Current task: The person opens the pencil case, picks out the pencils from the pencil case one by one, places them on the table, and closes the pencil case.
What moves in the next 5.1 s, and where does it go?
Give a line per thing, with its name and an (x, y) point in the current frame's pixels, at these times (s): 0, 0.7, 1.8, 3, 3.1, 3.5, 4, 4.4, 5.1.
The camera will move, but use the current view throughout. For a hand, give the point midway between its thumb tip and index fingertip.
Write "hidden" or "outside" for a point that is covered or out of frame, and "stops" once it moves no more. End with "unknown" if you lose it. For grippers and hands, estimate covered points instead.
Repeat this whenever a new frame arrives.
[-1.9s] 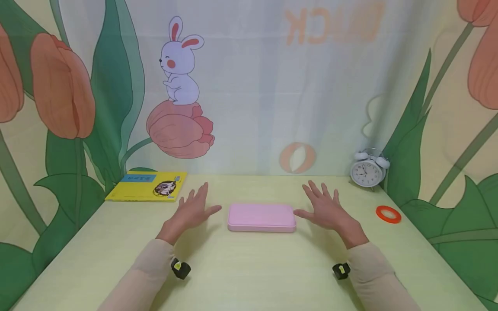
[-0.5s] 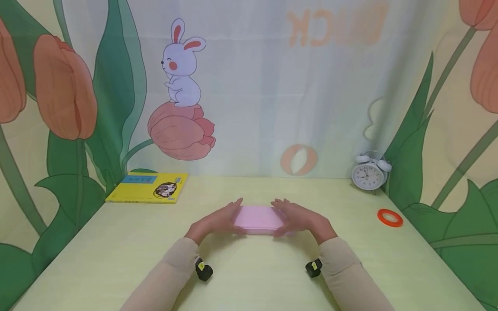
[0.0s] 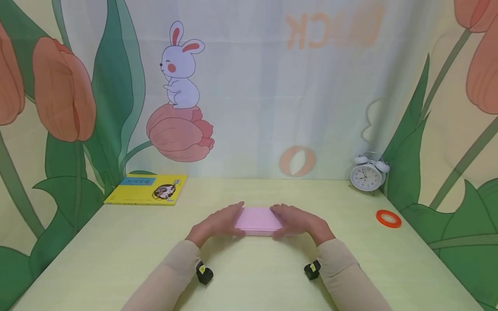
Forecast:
left hand: (244, 212) (245, 214) (246, 216) (234, 206) (235, 206) (234, 207) (236, 208) (238, 211) (239, 214)
right hand: (270, 216) (269, 216) (268, 216) (275, 202) (278, 198) (290, 188) (282, 206) (282, 213) (282, 214)

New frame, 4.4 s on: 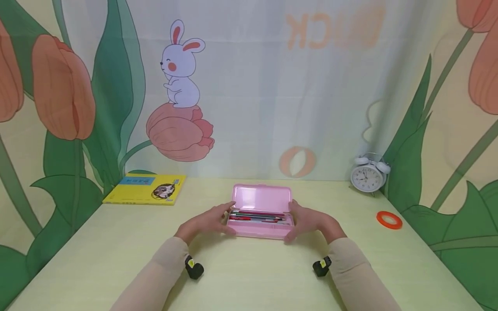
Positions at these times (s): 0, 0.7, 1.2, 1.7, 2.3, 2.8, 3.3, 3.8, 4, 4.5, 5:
light blue pencil: hidden hidden hidden hidden (257, 219) (257, 219) (258, 216) (268, 212) (283, 207) (307, 211) (321, 223)
right hand: (282, 213) (282, 214) (282, 216) (281, 207) (272, 217) (272, 218) (274, 212) (287, 209) (297, 206) (313, 210) (327, 220)

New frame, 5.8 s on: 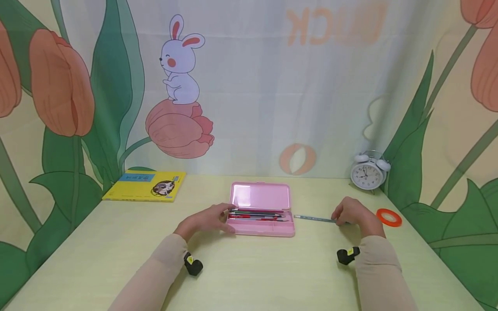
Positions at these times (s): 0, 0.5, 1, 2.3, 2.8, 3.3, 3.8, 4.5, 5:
black pencil: hidden hidden hidden hidden hidden (250, 212) (253, 210) (282, 208) (310, 213)
right hand: (329, 217) (329, 214) (329, 214) (278, 205) (259, 208) (258, 209) (256, 208) (282, 205) (306, 210)

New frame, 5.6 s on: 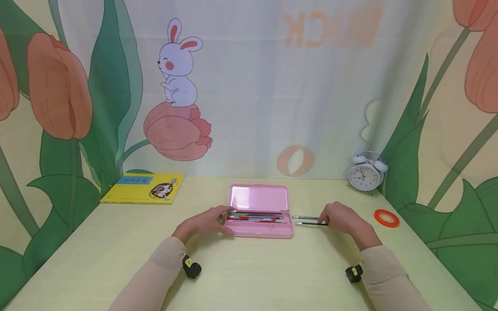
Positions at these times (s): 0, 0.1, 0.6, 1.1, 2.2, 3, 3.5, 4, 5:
right hand: (319, 219) (320, 219) (318, 220) (318, 218) (317, 220) (312, 221) (312, 220) (307, 217) (256, 206)

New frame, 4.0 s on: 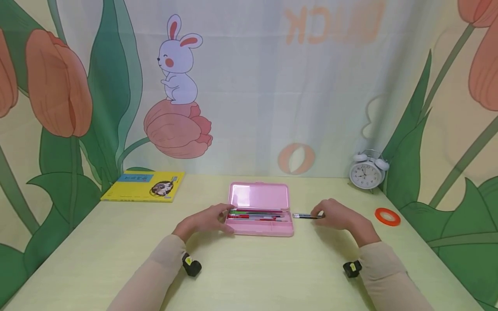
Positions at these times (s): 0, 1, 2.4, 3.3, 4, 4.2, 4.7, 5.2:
red pencil: hidden (253, 209) (254, 208) (287, 213) (325, 222) stops
right hand: (308, 215) (257, 204) (253, 205) (288, 209) (319, 218) (320, 218) (317, 217) (318, 215)

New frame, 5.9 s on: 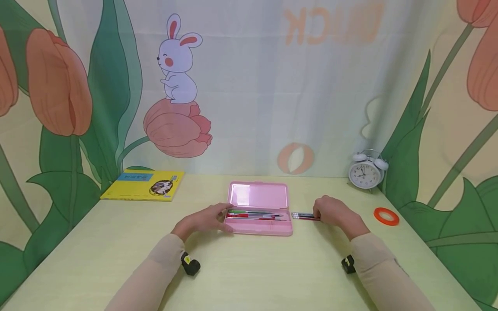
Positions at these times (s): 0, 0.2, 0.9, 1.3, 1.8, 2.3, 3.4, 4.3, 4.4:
right hand: (315, 212) (316, 211) (313, 211) (302, 207) (282, 207) (273, 208) (272, 210) (275, 207) (279, 206)

